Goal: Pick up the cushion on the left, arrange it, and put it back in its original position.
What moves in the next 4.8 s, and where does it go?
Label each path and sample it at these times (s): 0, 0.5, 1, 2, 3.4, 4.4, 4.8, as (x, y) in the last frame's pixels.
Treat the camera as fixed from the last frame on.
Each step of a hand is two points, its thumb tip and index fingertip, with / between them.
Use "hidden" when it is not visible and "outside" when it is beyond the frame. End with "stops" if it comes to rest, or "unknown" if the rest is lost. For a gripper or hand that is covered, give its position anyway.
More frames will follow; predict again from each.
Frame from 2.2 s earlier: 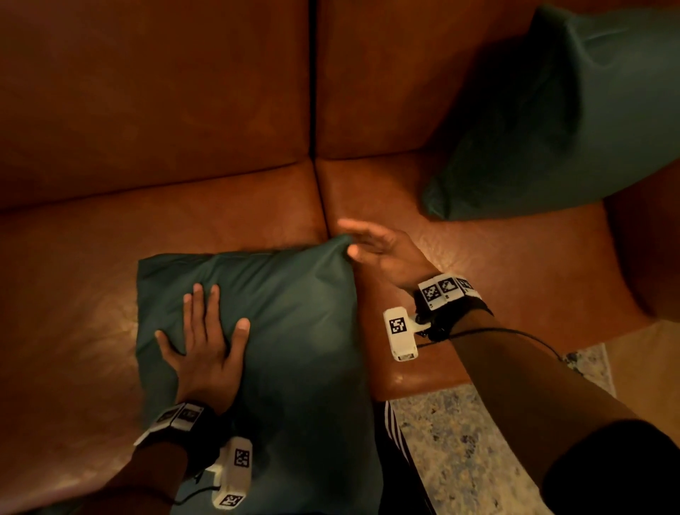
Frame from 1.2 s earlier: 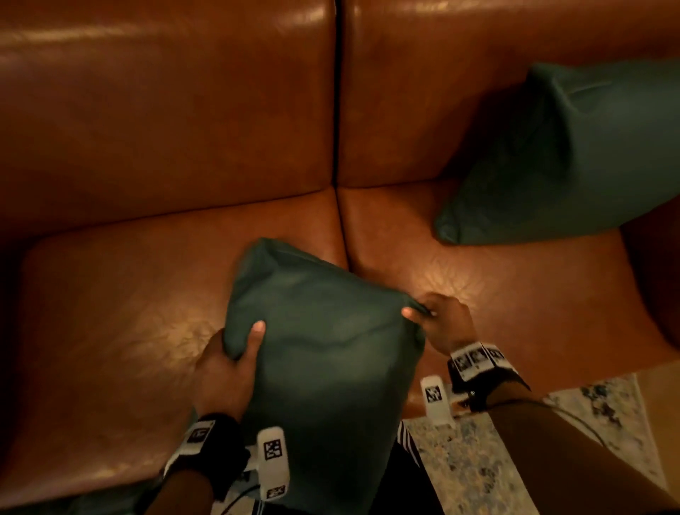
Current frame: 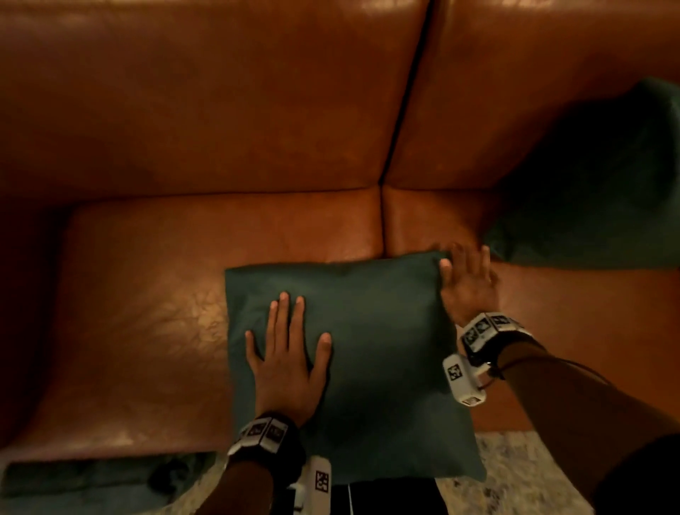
dark green square cushion: (348, 370) (349, 378) (357, 376) (367, 319) (431, 194) (421, 185) (416, 186)
left hand: (325, 336)/(301, 298) (238, 279)/(237, 283) (277, 288)/(266, 277) (203, 200)/(211, 212) (309, 170)/(293, 168) (408, 269)/(373, 249) (405, 256)/(360, 238)
right hand: (441, 259)/(452, 252) (460, 272)/(450, 267) (459, 288)/(468, 278) (560, 220)/(542, 229) (574, 132)/(570, 130) (624, 250)/(552, 242) (677, 252)/(603, 256)

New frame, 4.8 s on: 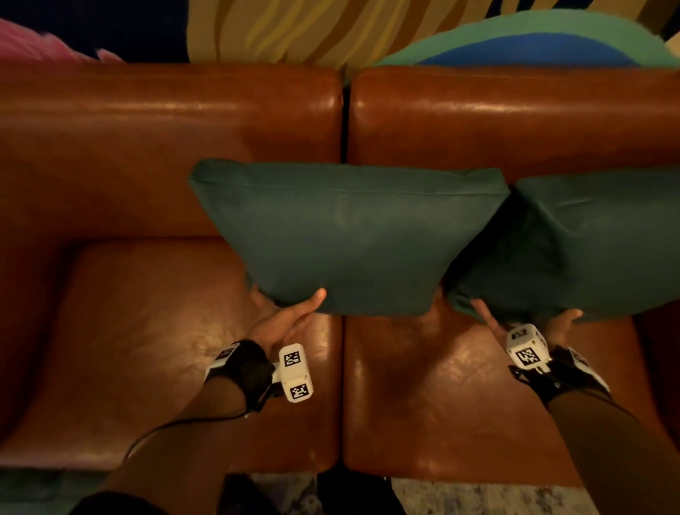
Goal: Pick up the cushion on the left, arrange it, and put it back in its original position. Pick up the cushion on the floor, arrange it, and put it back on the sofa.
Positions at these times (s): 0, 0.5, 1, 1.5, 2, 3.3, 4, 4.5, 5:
dark green square cushion: (48, 492) (48, 492) (48, 492) outside outside (75, 427) (95, 407) (117, 400) (124, 401)
left hand: (328, 298)/(305, 280) (201, 403)/(205, 396) outside outside outside (106, 401)/(98, 349) (121, 396)/(122, 351) stops
right hand: (578, 307)/(530, 307) (315, 412)/(308, 414) outside outside outside (152, 386)/(199, 359) (170, 361)/(206, 354) (216, 350)/(229, 349) (235, 348)/(251, 347)

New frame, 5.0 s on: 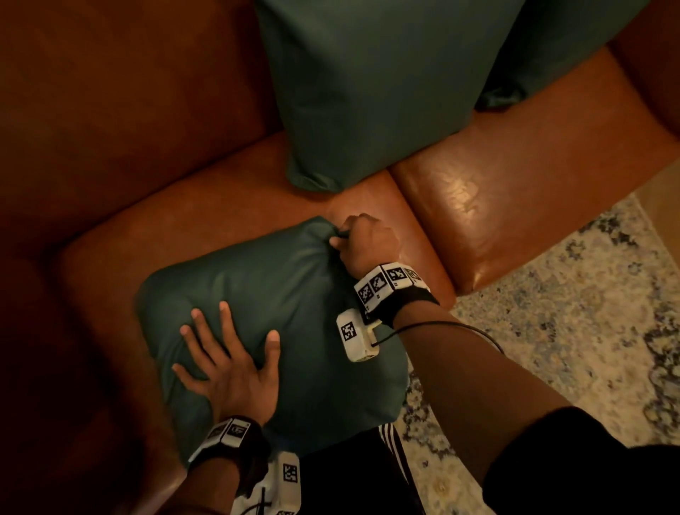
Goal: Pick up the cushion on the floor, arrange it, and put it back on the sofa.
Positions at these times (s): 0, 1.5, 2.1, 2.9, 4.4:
right hand: (334, 237)/(344, 232) (336, 224)/(357, 211) (369, 209)/(362, 212) (356, 219)/(348, 221) (376, 193)/(355, 201)

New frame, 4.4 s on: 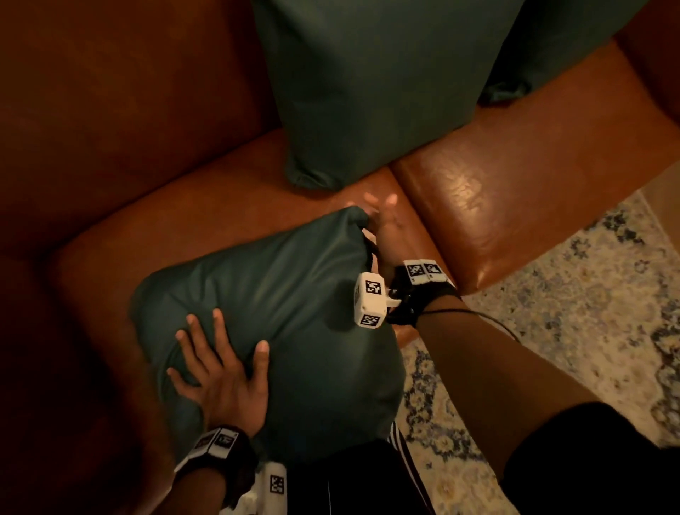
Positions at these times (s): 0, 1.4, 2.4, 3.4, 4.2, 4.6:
dark green square cushion: (273, 338) (276, 394) (276, 380) (276, 376) (283, 369) (284, 364)
left hand: (259, 339)/(217, 314) (320, 419)/(235, 297) (322, 397)/(242, 290) (318, 390)/(239, 286) (322, 379)/(244, 281) (322, 376)/(243, 280)
right hand: (377, 190)/(356, 198) (363, 297)/(363, 303) (344, 284)/(362, 270) (386, 252)/(383, 249) (386, 250)/(393, 253) (400, 232)/(383, 236)

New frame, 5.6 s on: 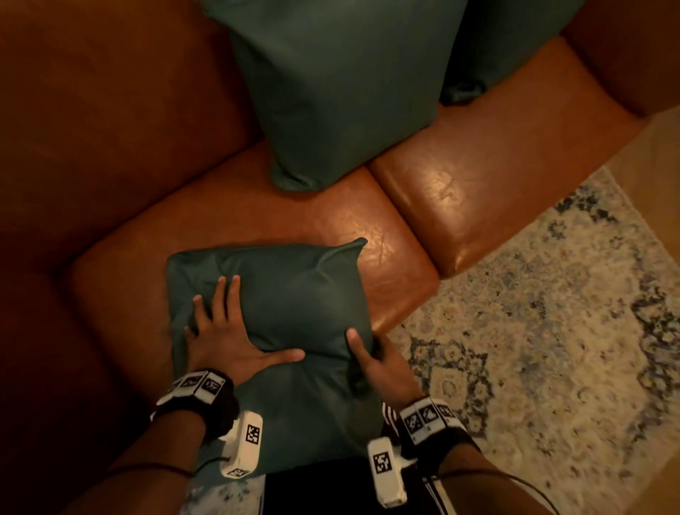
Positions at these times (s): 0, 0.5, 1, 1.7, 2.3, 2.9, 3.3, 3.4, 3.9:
dark green square cushion: (274, 354) (251, 360) (249, 358) (254, 338) (257, 334) (260, 337) (258, 335) stops
left hand: (306, 352)/(235, 276) (246, 372)/(161, 388) (275, 363)/(224, 359) (273, 334)/(197, 282) (279, 326)/(202, 282) (284, 333)/(206, 284) (283, 333)/(206, 285) (283, 333)/(206, 285) (280, 328)/(205, 283)
right hand: (348, 331)/(354, 330) (261, 288)/(270, 260) (361, 291)/(376, 277) (345, 285)/(362, 286) (352, 272)/(360, 275) (357, 257)/(368, 260) (363, 286)/(358, 273) (371, 271)/(364, 270) (374, 259)/(366, 260)

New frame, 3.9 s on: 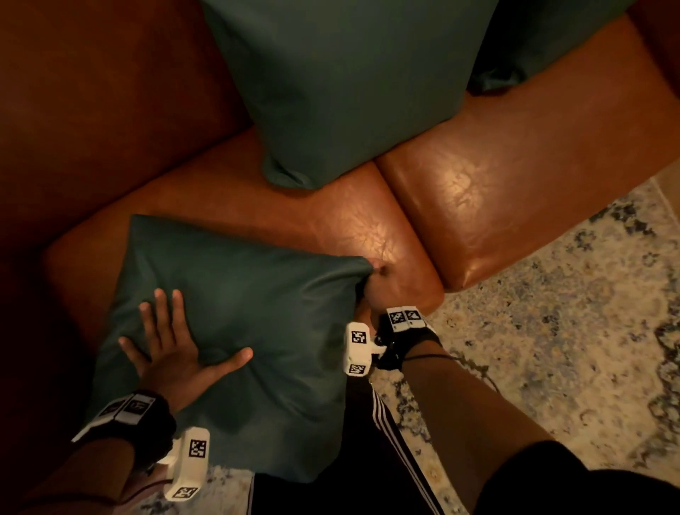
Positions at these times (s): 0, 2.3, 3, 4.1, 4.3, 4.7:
dark green square cushion: (228, 348) (216, 382) (220, 358) (222, 348) (219, 348) (213, 351)
left hand: (251, 351)/(176, 289) (141, 337)/(74, 300) (227, 304)/(137, 278) (237, 297)/(145, 275) (235, 296)/(144, 275) (228, 296)/(142, 275)
right hand: (371, 270)/(363, 269) (314, 296)/(331, 285) (306, 252)/(312, 251) (307, 233)/(306, 255) (303, 234)/(315, 237) (302, 238)/(313, 248)

